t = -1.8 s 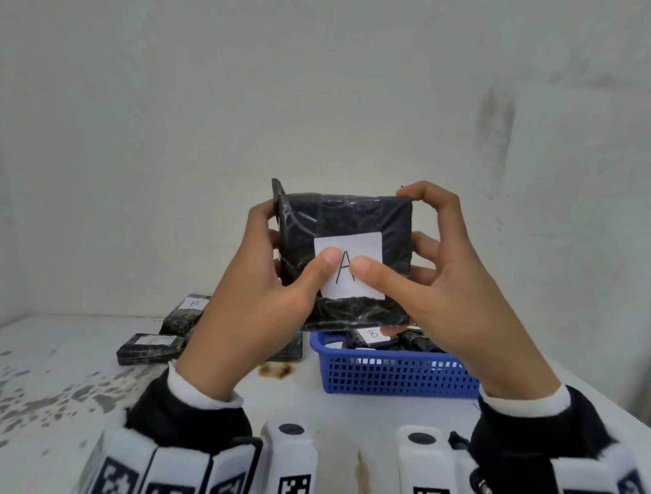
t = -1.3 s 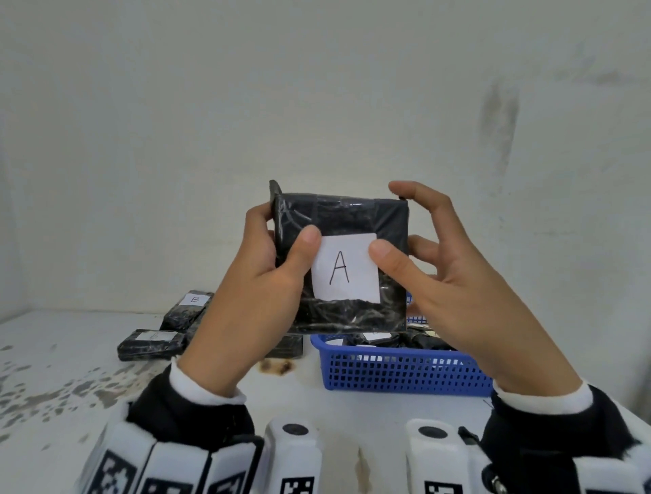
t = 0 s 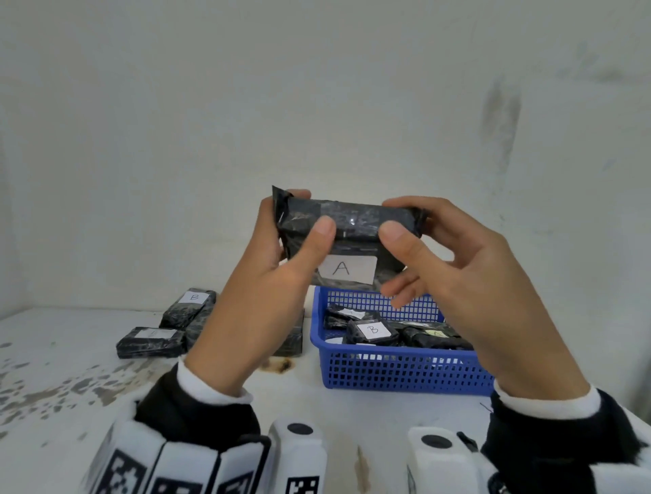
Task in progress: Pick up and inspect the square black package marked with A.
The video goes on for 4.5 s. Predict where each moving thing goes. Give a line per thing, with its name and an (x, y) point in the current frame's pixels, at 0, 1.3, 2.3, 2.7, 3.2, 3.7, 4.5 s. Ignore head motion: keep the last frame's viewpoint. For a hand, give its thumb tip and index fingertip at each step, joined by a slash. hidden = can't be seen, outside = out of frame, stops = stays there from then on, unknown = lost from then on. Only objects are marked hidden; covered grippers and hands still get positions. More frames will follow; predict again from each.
square black package marked A: (348, 242) (355, 249) (355, 218) (350, 234) (348, 249) (346, 264) (333, 239)
left hand: (333, 204)/(324, 185) (325, 226)/(335, 219) (322, 225)/(309, 162) (316, 217)/(318, 190) (324, 214)/(309, 193) (314, 201)/(306, 206) (298, 207)/(307, 195)
right hand: (389, 231)/(378, 209) (371, 231)/(380, 229) (354, 244)/(412, 157) (379, 228)/(408, 170) (359, 238)/(393, 175) (368, 227)/(379, 204) (370, 225)/(366, 214)

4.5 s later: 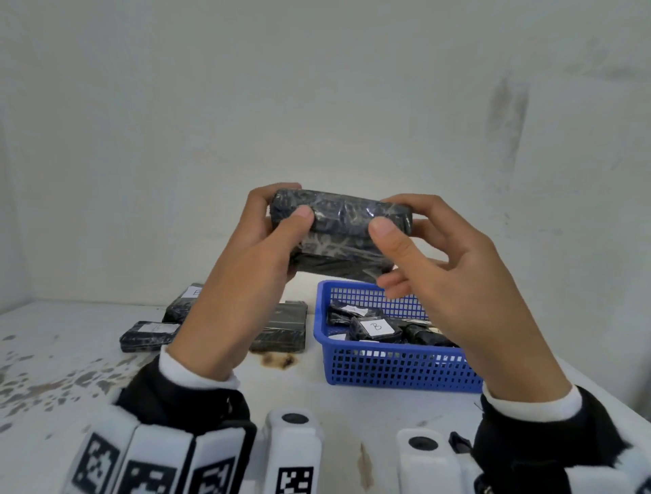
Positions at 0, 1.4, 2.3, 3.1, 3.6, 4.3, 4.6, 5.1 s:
square black package marked A: (342, 233) (355, 212) (359, 236) (354, 279) (355, 268) (347, 247) (351, 242) (353, 240)
left hand: (306, 201)/(315, 188) (337, 230)/(316, 165) (349, 230)/(328, 200) (333, 198)/(327, 230) (352, 258)/(326, 226) (344, 209)/(327, 207) (323, 206)/(327, 207) (329, 207)/(320, 214)
right hand: (381, 218)/(375, 208) (365, 255)/(415, 144) (370, 237)/(409, 158) (380, 235)/(395, 232) (391, 223)/(385, 217) (392, 217)/(385, 202) (384, 228)/(373, 221) (390, 223)/(371, 225)

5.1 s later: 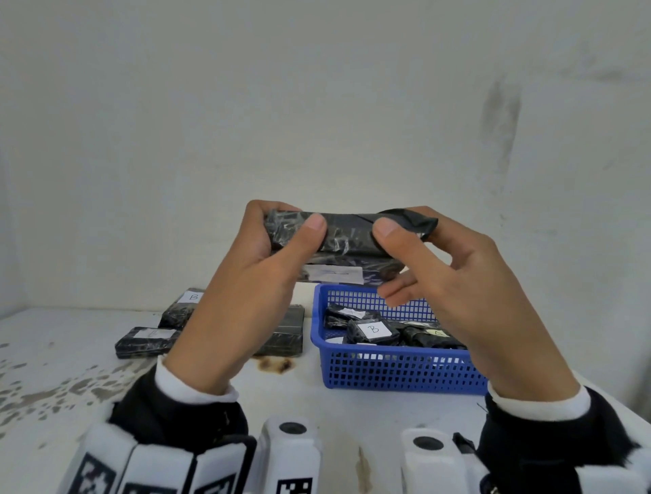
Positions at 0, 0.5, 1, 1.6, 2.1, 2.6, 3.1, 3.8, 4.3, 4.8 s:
square black package marked A: (347, 244) (353, 248) (358, 227) (353, 228) (355, 249) (354, 258) (349, 265) (354, 243) (362, 237) (348, 218)
left hand: (322, 211)/(314, 218) (323, 203)/(322, 214) (340, 249)/(306, 177) (315, 224)/(311, 172) (326, 226)/(312, 177) (339, 232)/(314, 189) (324, 196)/(318, 207) (326, 204)/(327, 215) (343, 200)/(338, 210) (343, 251)/(305, 184)
right hand: (382, 227)/(364, 229) (363, 241)/(369, 232) (368, 246)/(414, 152) (385, 238)/(408, 168) (389, 234)/(409, 191) (370, 234)/(406, 186) (385, 216)/(380, 210) (389, 221)/(380, 222) (371, 242)/(383, 230) (358, 254)/(416, 138)

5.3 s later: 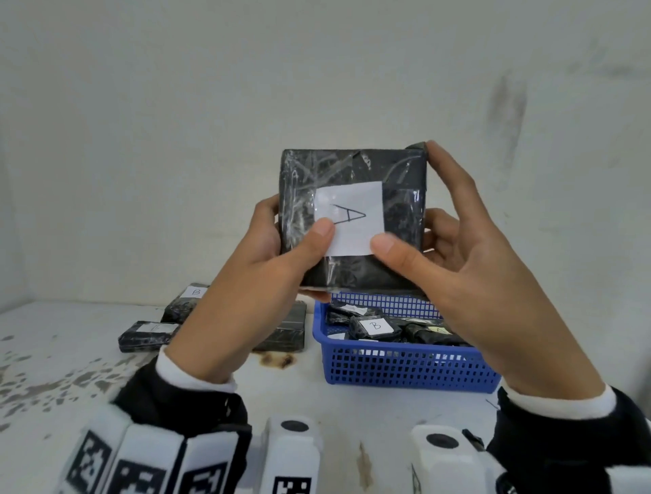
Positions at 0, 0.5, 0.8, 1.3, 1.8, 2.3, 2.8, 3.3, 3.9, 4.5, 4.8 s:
square black package marked A: (352, 220) (351, 250) (348, 271) (365, 278) (357, 241) (354, 238) (355, 236) (357, 224) (351, 229) (353, 250) (349, 250)
left hand: (330, 224)/(314, 193) (357, 224)/(326, 225) (329, 201)/(326, 227) (355, 272)/(346, 234) (357, 235)/(332, 193) (352, 218)/(335, 208) (349, 206)/(333, 210) (348, 238)/(299, 180) (341, 227)/(318, 190) (358, 210)/(329, 204) (348, 205)/(331, 197)
right hand: (377, 242)/(422, 135) (371, 236)/(398, 161) (371, 230)/(385, 204) (391, 231)/(399, 230) (393, 216)/(382, 220) (379, 244)/(377, 220) (381, 227)/(379, 225) (383, 248)/(423, 149) (375, 240)/(418, 161) (383, 236)/(386, 212) (383, 234)/(380, 211)

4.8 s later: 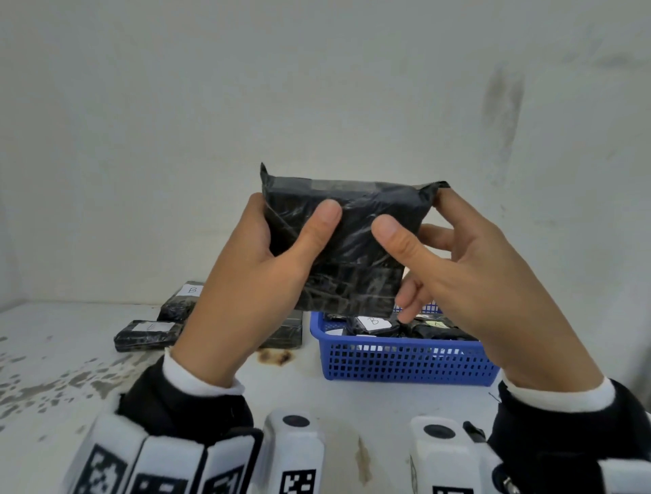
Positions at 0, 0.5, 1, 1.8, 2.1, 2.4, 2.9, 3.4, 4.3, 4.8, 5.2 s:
square black package marked A: (344, 244) (348, 226) (356, 235) (345, 215) (347, 230) (347, 243) (343, 245) (348, 257) (352, 258) (303, 241) (257, 324)
left hand: (342, 198)/(325, 191) (337, 202)/(331, 210) (328, 200)/(329, 205) (336, 231)/(320, 194) (334, 218)/(330, 203) (330, 205)/(328, 204) (315, 194)/(325, 195) (342, 202)/(324, 200) (353, 244)/(329, 210) (286, 239)/(262, 216) (226, 315)/(205, 294)
right hand: (378, 227)/(375, 204) (387, 210)/(364, 208) (367, 230)/(362, 221) (360, 243)/(397, 167) (373, 230)/(372, 191) (385, 225)/(374, 211) (373, 217)/(372, 197) (372, 208)/(372, 210) (394, 197)/(386, 192) (339, 266)/(360, 197) (292, 304)/(305, 287)

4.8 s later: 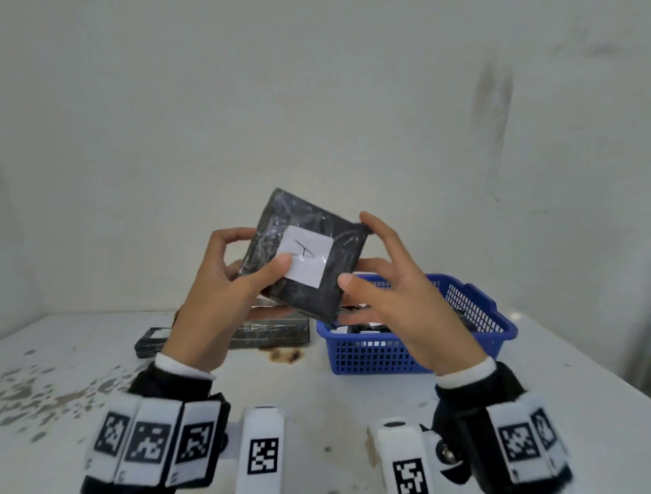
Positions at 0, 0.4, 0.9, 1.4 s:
square black package marked A: (304, 255) (266, 330) (256, 375) (276, 361)
left hand: (289, 256)/(265, 234) (238, 324)/(217, 304) (250, 386)/(230, 381) (271, 376)/(247, 379)
right hand: (338, 276)/(355, 212) (298, 310)/(308, 292) (311, 377)/(318, 366) (323, 403)/(326, 388)

